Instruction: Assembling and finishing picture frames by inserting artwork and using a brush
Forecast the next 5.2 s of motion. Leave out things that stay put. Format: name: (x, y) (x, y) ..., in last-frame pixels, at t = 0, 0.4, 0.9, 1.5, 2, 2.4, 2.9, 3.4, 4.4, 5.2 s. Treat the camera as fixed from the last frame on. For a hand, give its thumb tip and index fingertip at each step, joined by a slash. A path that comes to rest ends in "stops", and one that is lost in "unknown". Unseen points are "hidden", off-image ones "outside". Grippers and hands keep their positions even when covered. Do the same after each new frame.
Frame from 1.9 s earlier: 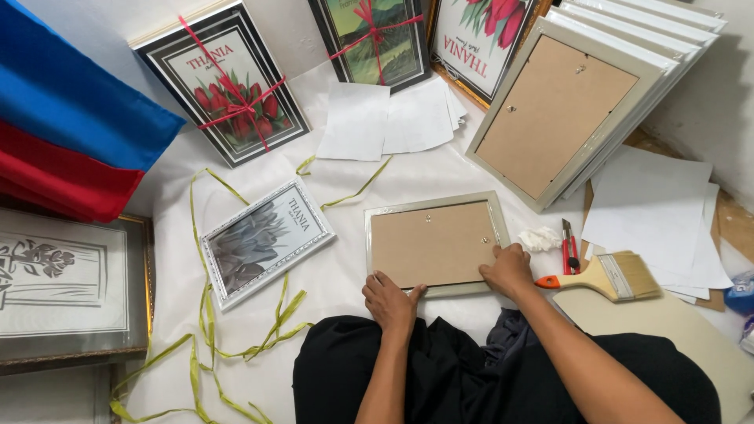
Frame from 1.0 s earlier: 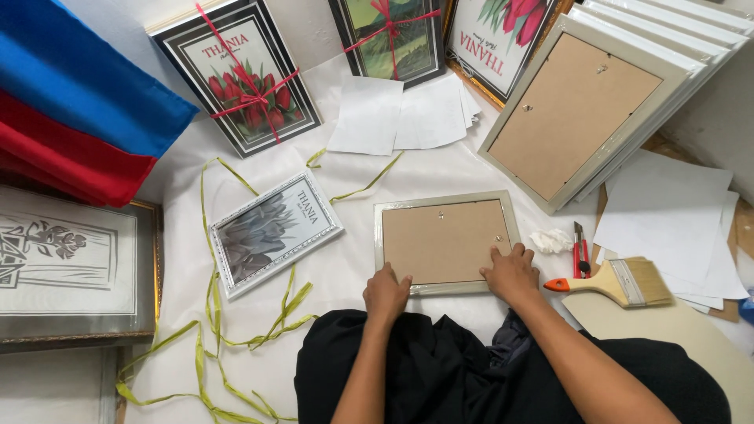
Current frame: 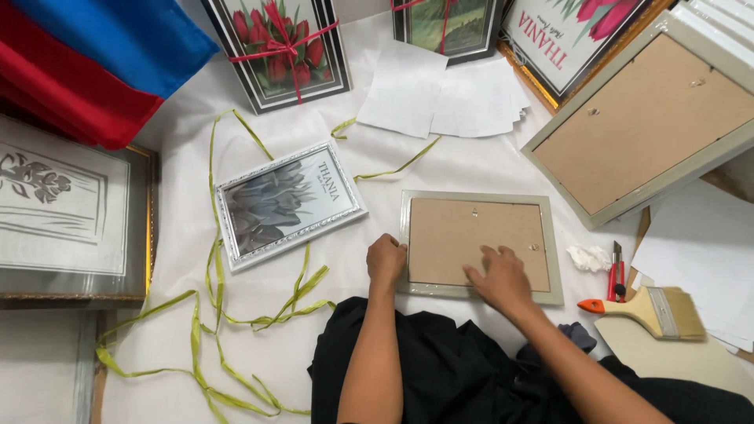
left hand: (403, 248)/(396, 250) (405, 239)/(403, 239) (409, 241)/(403, 240) (415, 245)/(400, 237) (413, 231)/(404, 241) (418, 243)/(405, 240) (420, 247)/(403, 238) (419, 245)/(403, 236) (424, 258)/(400, 239) (423, 263)/(407, 247)
right hand: (466, 267)/(484, 249) (410, 266)/(438, 226) (405, 254)/(443, 220) (409, 250)/(443, 217) (406, 256)/(441, 222) (410, 253)/(438, 226) (427, 277)/(428, 237) (523, 305)/(529, 276) (509, 295)/(517, 278) (509, 292)/(515, 280)

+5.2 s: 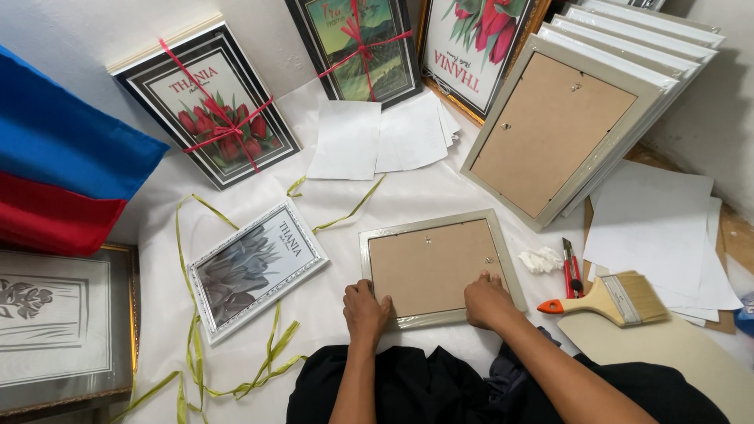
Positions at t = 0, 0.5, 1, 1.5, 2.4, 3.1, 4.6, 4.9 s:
left hand: (387, 299)/(370, 287) (388, 300)/(371, 284) (388, 300)/(370, 283) (392, 300)/(371, 283) (394, 298)/(373, 284) (400, 303)/(374, 282) (400, 310)/(361, 285) (390, 304)/(346, 286)
right hand: (473, 310)/(478, 296) (472, 311)/(478, 295) (473, 311)/(479, 294) (473, 312)/(478, 295) (472, 311)/(478, 293) (472, 306)/(476, 293) (519, 284)/(532, 259) (554, 302)/(553, 292)

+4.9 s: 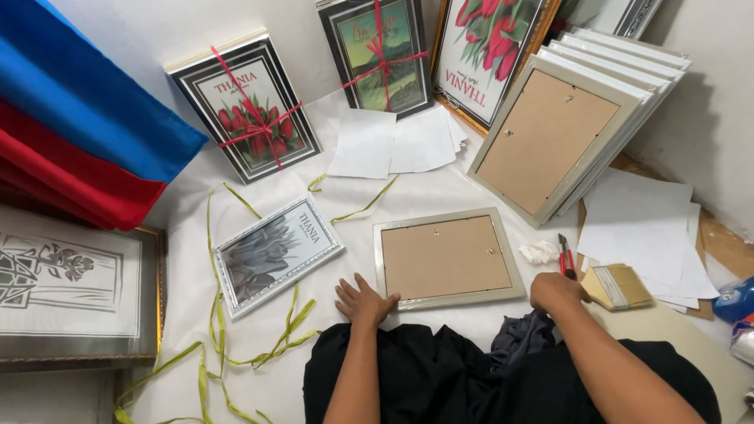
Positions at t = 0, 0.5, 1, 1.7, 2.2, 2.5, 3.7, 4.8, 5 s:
silver picture frame with brown backing and red tulip print: (445, 258) (445, 258) (443, 260) (440, 261) (442, 261) (443, 261) (442, 261) (430, 257) (434, 256)
wide paintbrush with orange-tipped handle: (602, 286) (591, 289) (411, 278) (480, 247) (441, 266) (445, 276) (455, 265) (393, 216) (380, 253)
left hand: (397, 293)/(356, 277) (392, 295)/(339, 276) stops
right hand: (546, 299)/(545, 292) (550, 277)/(553, 281) (426, 279)/(422, 271) (488, 248)/(486, 247) (440, 273)/(436, 264) (447, 278)/(444, 272) (456, 272)/(453, 263) (397, 221)/(396, 219) (382, 258)/(379, 255)

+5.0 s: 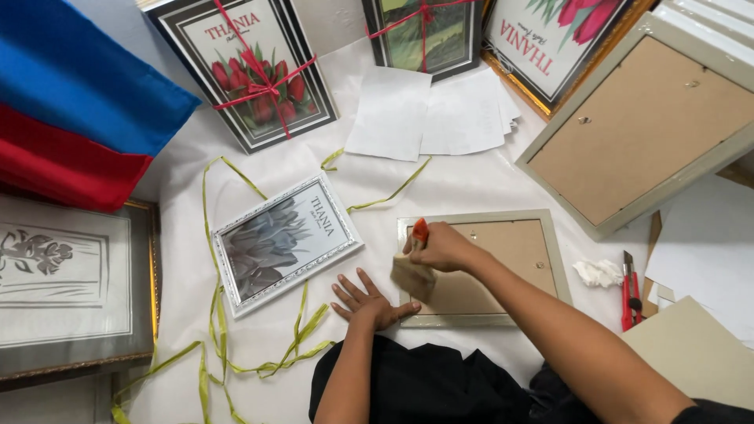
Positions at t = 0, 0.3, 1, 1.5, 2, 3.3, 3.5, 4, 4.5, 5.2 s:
wide paintbrush with orange-tipped handle: (416, 261) (491, 227) (562, 262) (527, 288) (534, 225) (446, 294) (559, 281) (623, 299) (647, 320) (628, 320)
left hand: (419, 303)/(358, 270) (421, 303)/(359, 270) (422, 300)/(362, 268) (420, 300)/(360, 268) (420, 301)/(359, 269) (418, 297)/(357, 266) (417, 300)/(357, 268) (417, 301)/(358, 269) (407, 307)/(349, 275) (429, 322)/(405, 277)
right hand: (416, 261)/(411, 253) (497, 220)/(495, 212) (566, 260)/(575, 257) (531, 281)/(536, 281) (532, 230)/(530, 229) (446, 298)/(442, 290) (562, 275)/(562, 275) (566, 270)/(567, 262) (581, 288)/(600, 240) (553, 312)/(558, 298)

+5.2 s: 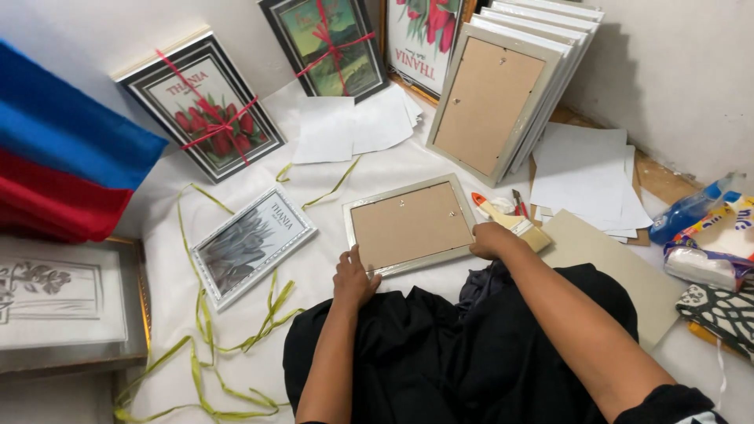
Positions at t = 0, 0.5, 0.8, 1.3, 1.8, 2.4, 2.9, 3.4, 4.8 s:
silver picture frame with brown backing and red tulip print: (412, 226) (412, 241) (412, 241) (412, 241) (406, 231) (402, 223) (408, 200) (394, 194) (362, 193)
left hand: (380, 277)/(356, 246) (400, 293)/(379, 265) (406, 294)/(403, 294) (402, 311)/(400, 311) (381, 285)/(370, 283) (361, 251)/(340, 263) (371, 247)/(355, 260) (371, 215)/(353, 225) (370, 199)/(354, 183)
right hand: (472, 247)/(477, 239) (451, 248)/(451, 235) (447, 252)/(448, 238) (470, 253)/(475, 244) (455, 238)/(460, 222) (454, 219)/(470, 215) (454, 190)/(453, 190) (453, 188)/(432, 186) (496, 225)/(508, 218)

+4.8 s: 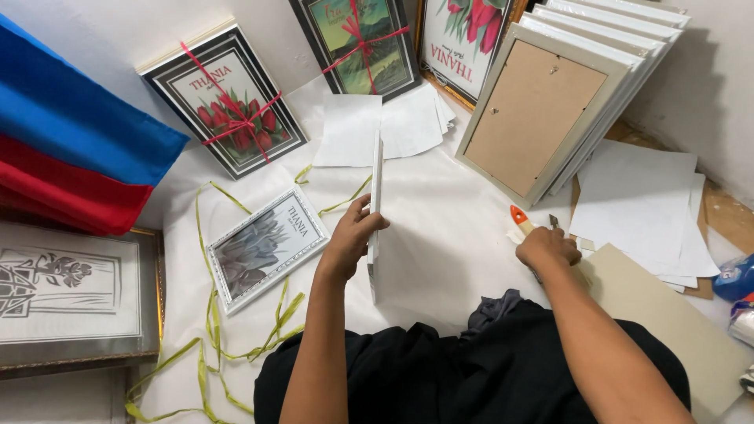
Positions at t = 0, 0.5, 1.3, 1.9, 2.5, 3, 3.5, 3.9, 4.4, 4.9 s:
silver picture frame with brown backing and red tulip print: (376, 218) (374, 217) (370, 215) (362, 210) (365, 212) (356, 207) (356, 203) (357, 213) (353, 224) (377, 223)
wide paintbrush with orange-tipped handle: (547, 247) (488, 227) (445, 230) (400, 281) (414, 195) (425, 267) (425, 165) (527, 281) stops
crumpled white tissue: (515, 237) (515, 237) (515, 237) (515, 237) (515, 237) (515, 237) (515, 237) (515, 237) (532, 231) (516, 255)
left hand: (386, 223)/(371, 199) (381, 219)/(371, 197) (377, 215)/(367, 197) (368, 216)/(362, 196) (374, 216)/(366, 195) (356, 218)/(354, 197) (357, 221)/(357, 197) (344, 216)/(341, 203) (335, 222)/(338, 218) (329, 244)/(328, 236)
right hand: (532, 249)/(546, 241) (491, 225)/(486, 214) (457, 250)/(459, 244) (406, 279)/(409, 289) (429, 191)/(436, 195) (435, 260)/(439, 262) (439, 163)/(440, 163) (539, 262)/(541, 264) (533, 247)/(537, 232) (525, 275)/(529, 265)

